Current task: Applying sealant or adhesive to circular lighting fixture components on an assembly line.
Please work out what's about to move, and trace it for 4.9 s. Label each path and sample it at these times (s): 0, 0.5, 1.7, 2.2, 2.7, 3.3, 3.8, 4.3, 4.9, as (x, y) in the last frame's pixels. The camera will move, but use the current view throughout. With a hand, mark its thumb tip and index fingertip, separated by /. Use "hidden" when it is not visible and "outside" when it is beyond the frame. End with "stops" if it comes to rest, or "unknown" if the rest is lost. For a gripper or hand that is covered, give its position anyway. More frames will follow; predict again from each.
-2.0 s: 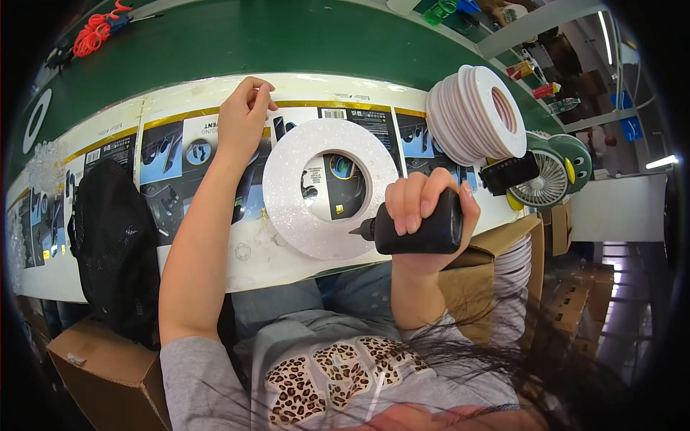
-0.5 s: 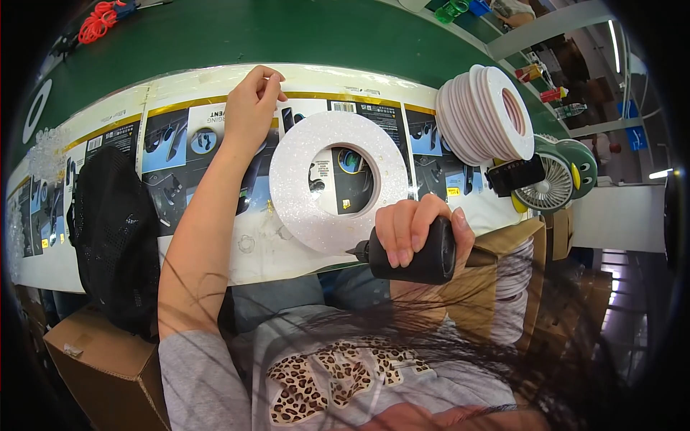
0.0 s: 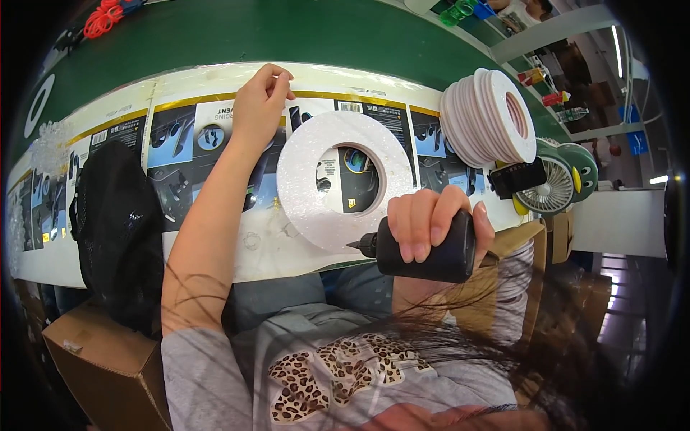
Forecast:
black glue squeeze bottle: (423, 249) (378, 235) (398, 221) (383, 207) (387, 205) (434, 182) (456, 202) (460, 209) (454, 197)
white plastic ring plate: (345, 180) (345, 180) (345, 180) (345, 180) (345, 180) (345, 180) (339, 170) (328, 29) (297, 23)
right hand: (486, 201)/(441, 242) (444, 186)/(394, 228) (469, 169)/(418, 206) (445, 154)/(399, 192) (445, 154)/(405, 189) (469, 169)/(462, 171) (475, 201)/(476, 195) (477, 208)/(480, 203) (488, 175)/(474, 179)

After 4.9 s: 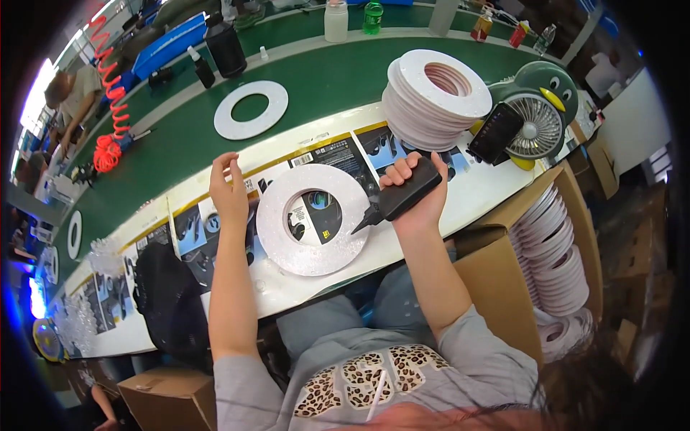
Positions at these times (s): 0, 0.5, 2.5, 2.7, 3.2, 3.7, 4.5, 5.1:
black glue squeeze bottle: (406, 192) (377, 202) hidden (360, 215) (383, 225) (379, 233) (386, 227) (389, 221)
left hand: (234, 162)/(234, 155) (241, 161)/(245, 157) stops
right hand: (433, 154)/(416, 166) (407, 153)/(379, 181) unknown

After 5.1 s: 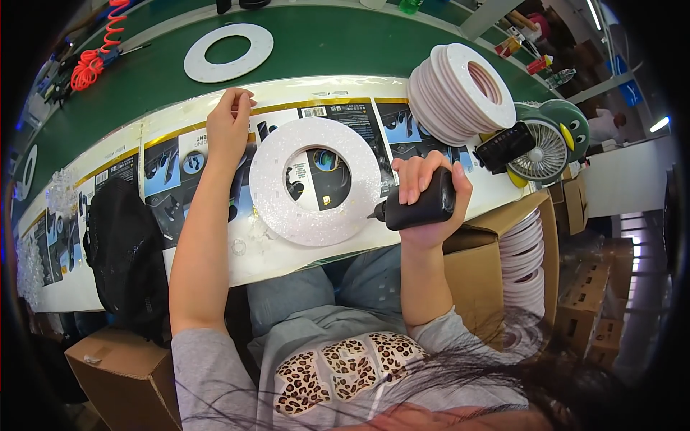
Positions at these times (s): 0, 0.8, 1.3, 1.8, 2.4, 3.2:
black glue squeeze bottle: (417, 204) (420, 202) (354, 201) (349, 196) (339, 194) (323, 192)
right hand: (461, 165)/(430, 187) (464, 163)/(432, 186) (396, 152)/(359, 187) (385, 150)/(352, 184) (379, 142)/(344, 178) (357, 141)/(326, 180)

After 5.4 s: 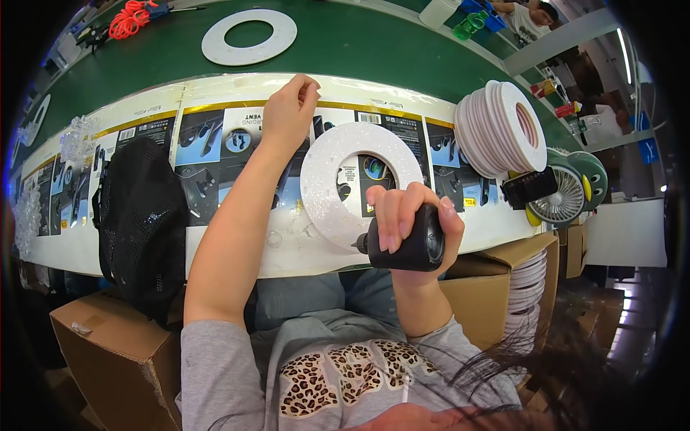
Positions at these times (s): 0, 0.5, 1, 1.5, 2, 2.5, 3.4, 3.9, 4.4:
black glue squeeze bottle: (403, 239) (411, 230) (419, 222) (375, 167) (369, 162) (367, 167) (335, 153) stops

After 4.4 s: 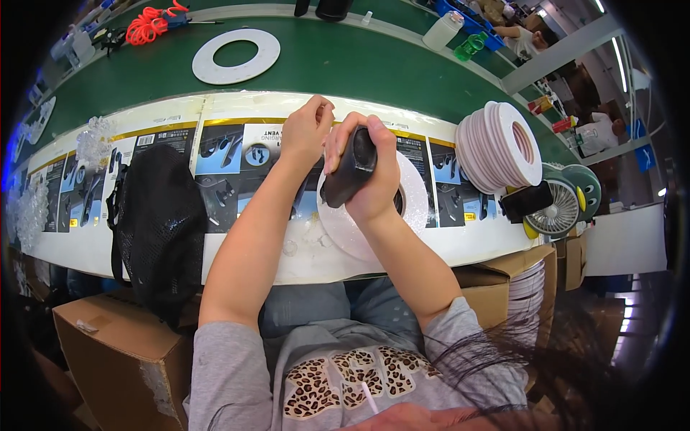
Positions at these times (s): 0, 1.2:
black glue squeeze bottle: (349, 170) (332, 127)
left hand: (330, 108)/(329, 111) (332, 114)/(332, 96)
right hand: (379, 116)/(345, 151) (356, 85)/(335, 98)

